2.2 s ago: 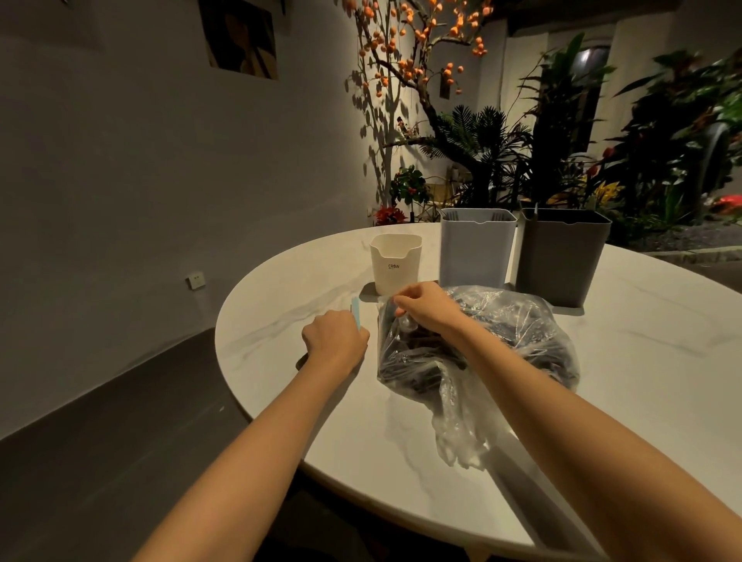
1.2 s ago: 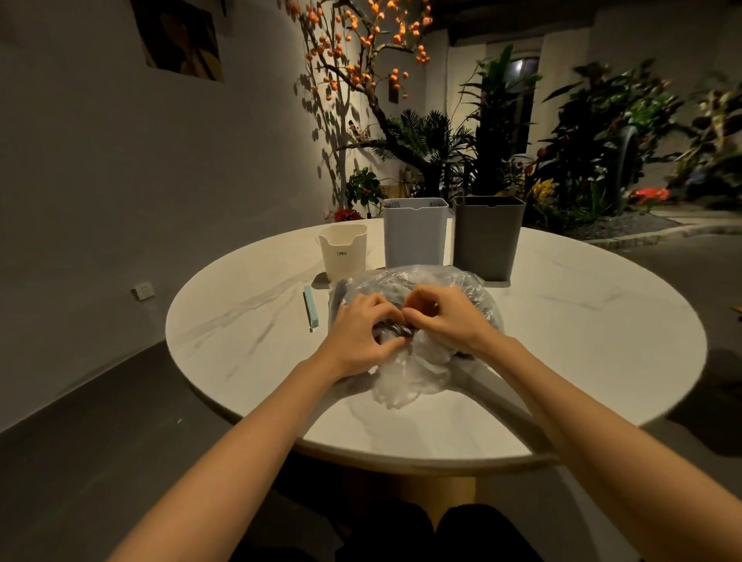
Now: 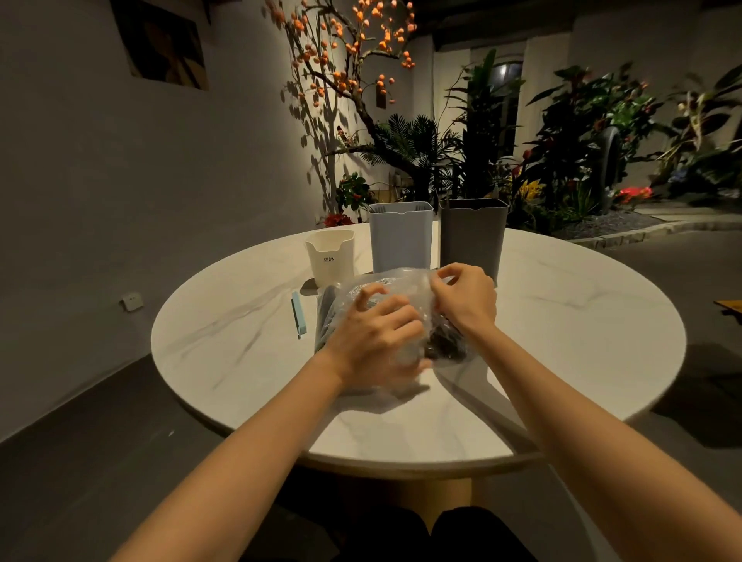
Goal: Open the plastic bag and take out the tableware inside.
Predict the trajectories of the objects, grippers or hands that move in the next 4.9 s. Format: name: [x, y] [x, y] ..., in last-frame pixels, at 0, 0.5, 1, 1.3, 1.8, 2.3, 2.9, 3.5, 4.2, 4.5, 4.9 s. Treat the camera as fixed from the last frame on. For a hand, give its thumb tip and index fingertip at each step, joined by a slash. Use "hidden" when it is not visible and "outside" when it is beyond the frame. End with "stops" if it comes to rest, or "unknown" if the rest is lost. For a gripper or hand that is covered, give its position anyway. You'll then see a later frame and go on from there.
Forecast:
clear plastic bag of cutlery: [400, 322] [403, 317] [403, 317] [401, 316] [408, 317] [405, 311] [404, 312] [407, 320] [416, 320] stops
left hand: [428, 353]/[415, 332] [410, 333]/[416, 333] [380, 331]/[386, 317] [389, 330]/[397, 322] [389, 312]/[390, 300] [404, 318]/[388, 260] [394, 333]/[373, 277] [386, 366]/[387, 300] [406, 299]/[413, 279] [407, 300]/[413, 279] [404, 270]/[425, 269]
right hand: [433, 269]/[434, 272] [398, 299]/[396, 292] [428, 304]/[425, 295] [425, 317]/[412, 300] [446, 289]/[444, 268] [425, 282]/[416, 273] [431, 310]/[453, 254] [470, 298]/[473, 306] [448, 293]/[439, 295] [462, 292]/[456, 307] [433, 283]/[451, 293]

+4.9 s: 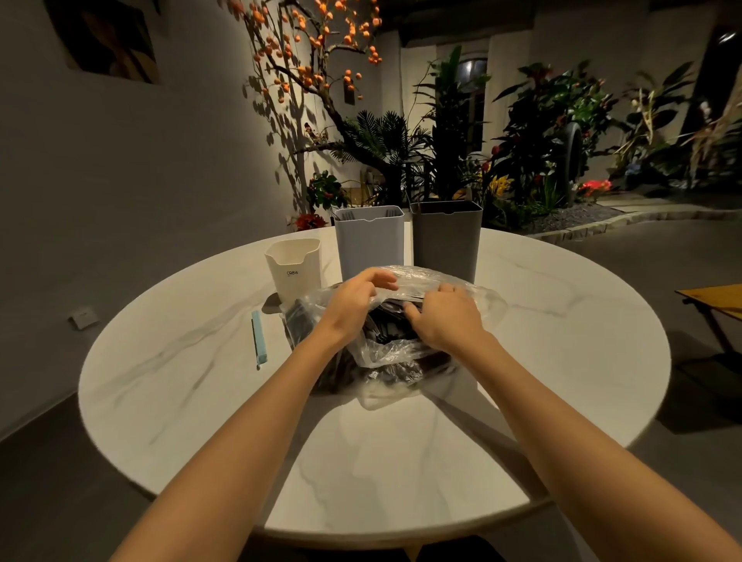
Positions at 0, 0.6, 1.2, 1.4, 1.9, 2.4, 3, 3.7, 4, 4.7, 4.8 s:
bunch of black plastic cutlery: hidden hidden hidden hidden hidden hidden [433, 314] [432, 315] [416, 308] [450, 319] [453, 319]
left hand: [375, 286]/[397, 283] [353, 266]/[369, 268] [358, 270]/[374, 274] [368, 275]/[383, 280] [376, 277]/[389, 270] [386, 287]/[394, 274] [388, 286]/[397, 268] [383, 287]/[391, 282] [377, 285]/[385, 275] [351, 267]/[365, 267] [351, 266]/[361, 268]
right hand: [407, 297]/[427, 306] [397, 317]/[405, 311] [389, 319]/[405, 316] [394, 308]/[404, 314] [410, 306]/[404, 311] [404, 317]/[418, 317] [425, 316]/[429, 324] [426, 324]/[430, 328] [427, 317]/[425, 311] [419, 312]/[431, 333] [421, 312]/[434, 334]

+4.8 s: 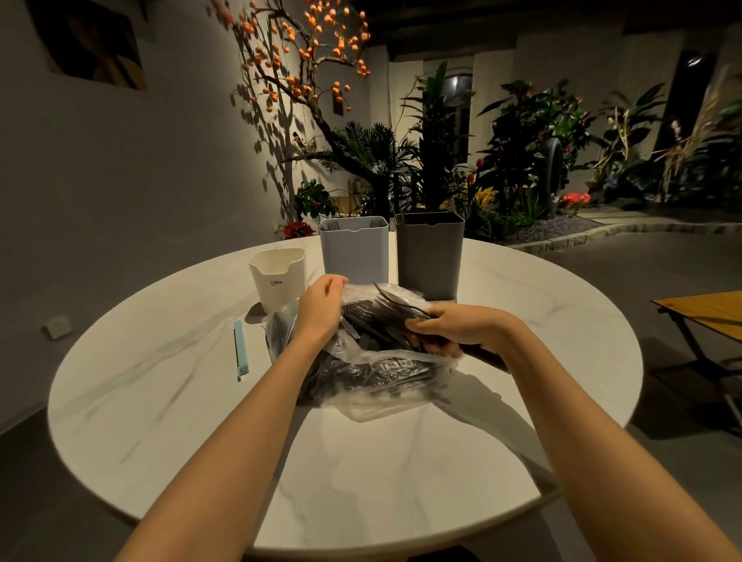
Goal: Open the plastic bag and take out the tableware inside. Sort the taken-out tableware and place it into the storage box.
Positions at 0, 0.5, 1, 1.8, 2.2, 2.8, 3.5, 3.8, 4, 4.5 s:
bunch of black plastic cutlery: [435, 329] [436, 329] [418, 308] [400, 301] [397, 299] [395, 300] [386, 302] [383, 307] [383, 308] [375, 309]
left hand: [336, 276]/[346, 278] [354, 282]/[347, 276] [366, 269]/[377, 294] [371, 264]/[382, 287] [355, 263]/[366, 272] [366, 268]/[369, 274] [371, 277]/[381, 287] [358, 276]/[369, 282] [345, 274]/[358, 277] [344, 265]/[354, 270]
right hand: [404, 322]/[417, 344] [410, 324]/[430, 347] [394, 286]/[393, 312] [385, 280]/[379, 308] [388, 289]/[384, 301] [387, 280]/[383, 306] [385, 288]/[372, 299] [382, 289]/[378, 305] [388, 287]/[388, 303] [380, 291]/[390, 311]

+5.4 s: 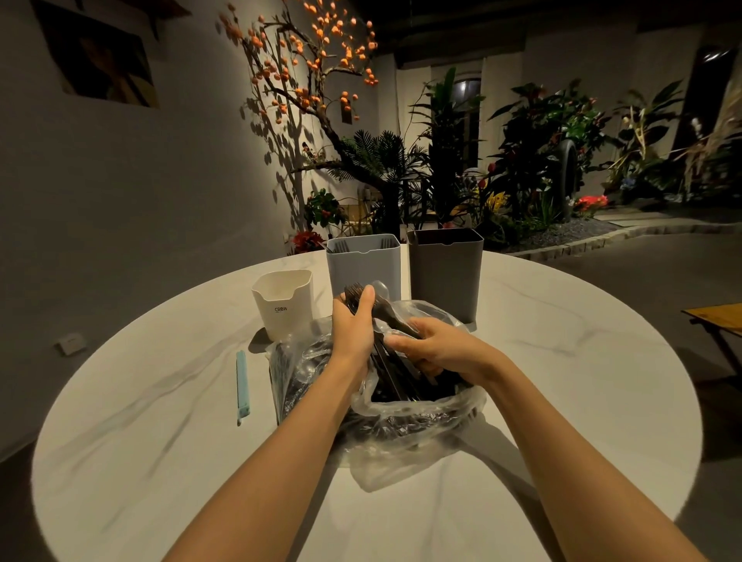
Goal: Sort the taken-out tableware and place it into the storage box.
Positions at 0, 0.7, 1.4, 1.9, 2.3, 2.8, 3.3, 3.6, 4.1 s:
bunch of black plastic cutlery: [387, 343] [383, 342] [384, 340] [385, 336] [387, 318] [377, 293] [369, 307] [375, 313] [376, 293]
small clear plastic spoons: [388, 306] [386, 299] [398, 295] [413, 287] [407, 278] [394, 263] [383, 273] [389, 268] [402, 259]
left hand: [367, 288]/[366, 294] [355, 290]/[358, 299] [357, 284]/[370, 297] [361, 278]/[372, 289] [361, 257]/[367, 266] [352, 239]/[354, 250] [365, 248]/[377, 248] [379, 253]/[391, 260] [366, 239]/[375, 253]
right hand: [383, 335]/[392, 349] [392, 315]/[382, 337] [403, 322]/[415, 336] [407, 304]/[390, 319] [402, 305]/[387, 306] [393, 266]/[374, 283] [386, 279]/[380, 304] [389, 268]/[384, 287] [395, 262]/[404, 274]

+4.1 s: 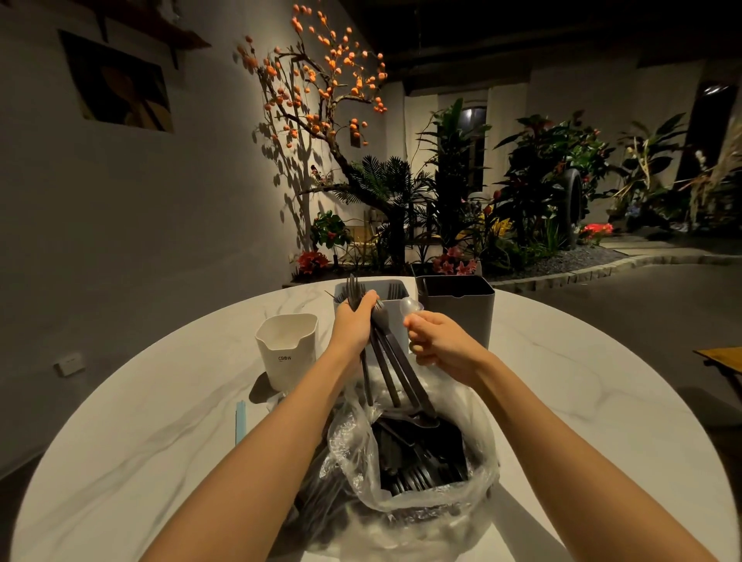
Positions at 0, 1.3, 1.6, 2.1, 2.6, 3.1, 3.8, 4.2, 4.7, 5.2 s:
bunch of black plastic cutlery: [384, 348] [392, 293] [403, 252] [448, 226] [492, 235] [480, 238] [407, 251] [387, 266] [392, 279] [397, 293]
dark plastic knife: [364, 366] [350, 319] [352, 290] [370, 288] [391, 234] [427, 282] hidden hidden hidden [436, 288]
small clear plastic spoons: [412, 315] [394, 280] [406, 243] [456, 225] [496, 239] [485, 240] [411, 254] [389, 268] [384, 261] [329, 277]
left hand: [375, 291]/[383, 304] [360, 264]/[376, 276] [356, 247]/[377, 255] [357, 230]/[368, 238] [376, 212]/[382, 214] [425, 247]/[427, 272] [365, 253]/[377, 254] [366, 251]/[373, 250] [374, 244]/[378, 245] [332, 262]/[332, 271]
right hand: [405, 318]/[414, 332] [376, 286]/[387, 301] [387, 241]/[382, 258] [440, 215]/[429, 230] [485, 227]/[477, 240] [470, 229]/[467, 231] [392, 246]/[391, 257] [370, 270]/[388, 285] [370, 260]/[369, 271] [326, 285]/[316, 279]

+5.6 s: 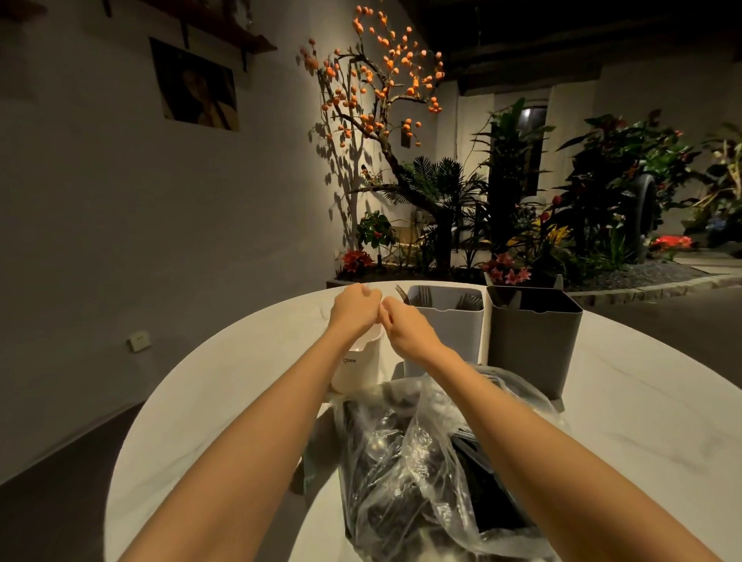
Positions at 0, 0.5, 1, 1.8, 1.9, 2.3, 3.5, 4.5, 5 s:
clear plastic bag of cutlery: [446, 469] [446, 469] [446, 469] [446, 469] [446, 469] [446, 469] [440, 443] [438, 435] [438, 436]
small clear plastic spoons: [383, 297] [362, 315] [360, 337] hidden hidden hidden hidden hidden hidden
bunch of black plastic cutlery: hidden hidden hidden hidden hidden hidden [469, 432] [485, 424] [529, 455]
left hand: [367, 293]/[373, 307] [342, 287]/[341, 286] [351, 324]/[354, 319] [416, 305]/[426, 326] [427, 311]/[437, 332] [453, 358]/[463, 378] [436, 405]/[448, 393] [447, 406]/[448, 387] [440, 395]/[442, 399]
right hand: [380, 307]/[383, 320] [374, 331]/[378, 331] [381, 329]/[384, 330] [430, 305]/[430, 322] [444, 308]/[442, 327] [482, 358]/[473, 388] [462, 436]/[473, 430] [482, 432]/[492, 442] [517, 470]/[520, 474]

